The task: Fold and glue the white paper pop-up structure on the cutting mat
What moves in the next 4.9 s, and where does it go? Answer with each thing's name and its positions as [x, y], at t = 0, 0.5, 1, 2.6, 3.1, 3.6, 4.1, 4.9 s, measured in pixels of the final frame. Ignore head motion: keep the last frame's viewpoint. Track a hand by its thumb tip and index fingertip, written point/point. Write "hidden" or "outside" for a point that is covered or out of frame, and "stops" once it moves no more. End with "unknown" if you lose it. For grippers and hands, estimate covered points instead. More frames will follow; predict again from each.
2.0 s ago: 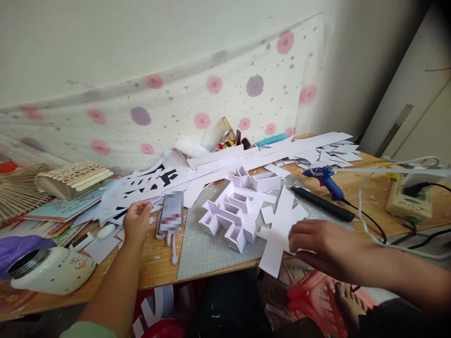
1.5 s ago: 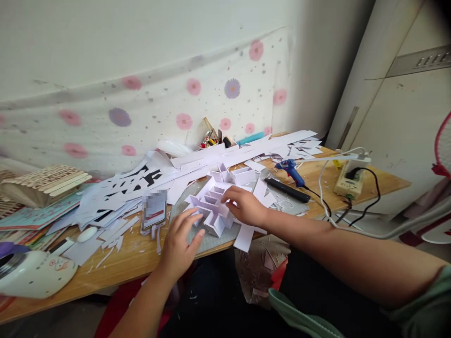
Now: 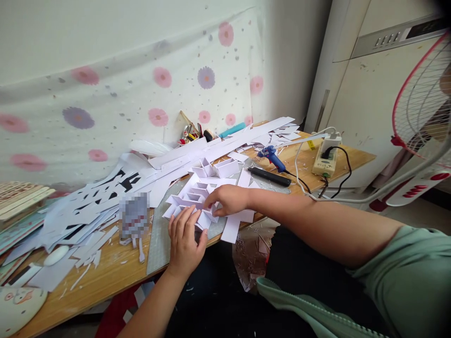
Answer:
white 3D paper structure: [203, 192] [202, 193] [203, 191] [200, 196] [195, 195] [189, 193] [198, 192] [207, 187]
left hand: [203, 227]/[200, 212] [204, 227]/[202, 213] [205, 229]/[206, 220] [198, 231]/[201, 220] unknown
right hand: [216, 215]/[204, 210] [216, 218]/[207, 212] [217, 218]/[205, 209] [223, 233]/[224, 232] unknown

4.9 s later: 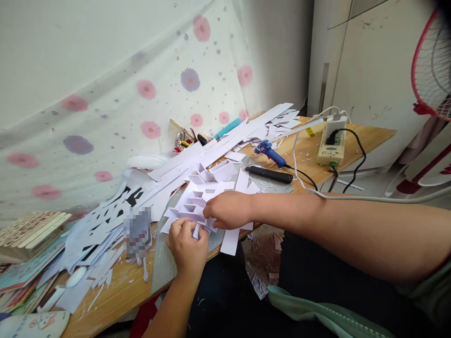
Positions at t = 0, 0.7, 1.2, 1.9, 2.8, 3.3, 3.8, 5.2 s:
left hand: [197, 226]/[198, 227] [198, 229]/[195, 226] [193, 231]/[193, 226] [190, 230]/[190, 222] [193, 226]/[196, 225] [191, 226]/[190, 224] [190, 224]/[198, 221] [183, 235]/[186, 239]
right hand: [214, 226]/[211, 220] [222, 217]/[215, 214] [217, 228]/[201, 223] [218, 230]/[201, 223] [218, 232]/[201, 225] [218, 231]/[201, 224] [218, 231]/[201, 224] [214, 226]/[199, 219]

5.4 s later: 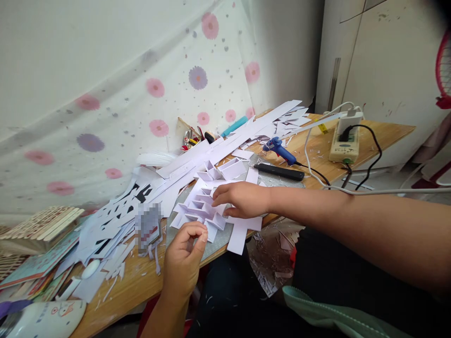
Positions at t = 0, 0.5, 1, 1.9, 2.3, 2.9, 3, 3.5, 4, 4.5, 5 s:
white 3D paper structure: [208, 194] [208, 191] [208, 191] [208, 193] [208, 192] [210, 194] [210, 193] [208, 192] [209, 196] [213, 197] [217, 193]
flat white paper character cutout: [241, 224] [241, 224] [241, 224] [241, 224] [241, 224] [241, 224] [241, 224] [241, 224] [235, 233] [231, 232] [231, 232]
left hand: [203, 232]/[205, 237] [202, 228]/[208, 231] [197, 220]/[201, 210] [204, 215]/[210, 217] [205, 215]/[208, 217] [204, 224]/[204, 221] [205, 225]/[204, 223] [198, 224]/[198, 230] [186, 232]/[189, 235] [187, 232]/[192, 232] [189, 218]/[192, 216]
right hand: [225, 215]/[212, 209] [211, 234]/[199, 230] [205, 210]/[209, 210] [215, 198]/[219, 199] [212, 206]/[228, 203] [240, 229]/[245, 227] [262, 243]/[255, 247] [263, 168]/[260, 162] [265, 169]/[259, 163] [246, 177]/[240, 167] [254, 182]/[247, 171]

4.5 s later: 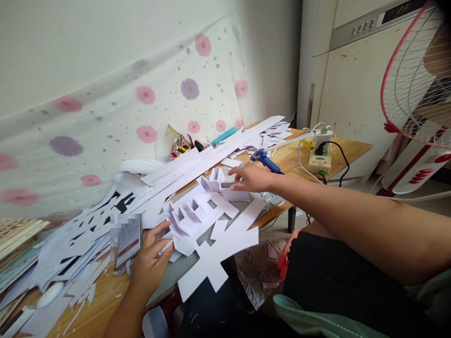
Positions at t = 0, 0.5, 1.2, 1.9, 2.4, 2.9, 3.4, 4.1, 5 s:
left hand: [172, 245]/[177, 244] [174, 230]/[178, 227] [176, 228]/[179, 226] [174, 228]/[178, 225] [176, 231]/[182, 222] stops
right hand: [233, 187]/[229, 177] [242, 191]/[235, 180] [241, 191]/[235, 181] [223, 216]/[220, 218] [226, 215]/[224, 217] [224, 214]/[216, 215] [226, 213]/[221, 217] [225, 213]/[221, 214] [225, 214]/[217, 214]

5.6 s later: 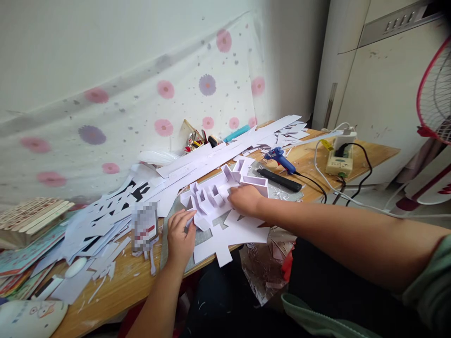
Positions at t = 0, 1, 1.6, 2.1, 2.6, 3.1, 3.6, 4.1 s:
left hand: [192, 220]/[196, 212] [192, 221]/[197, 211] [190, 219]/[194, 212] [192, 221]/[193, 215] [169, 206]/[172, 202] [173, 191]/[169, 188] [181, 187]/[179, 183] [182, 182]/[181, 178]
right hand: [236, 202]/[235, 204] [235, 221]/[233, 223] [245, 249]/[242, 251] [251, 173]/[249, 171] [243, 179]/[241, 179] [244, 180]/[241, 182] [235, 187]/[232, 186] [238, 186]/[234, 186]

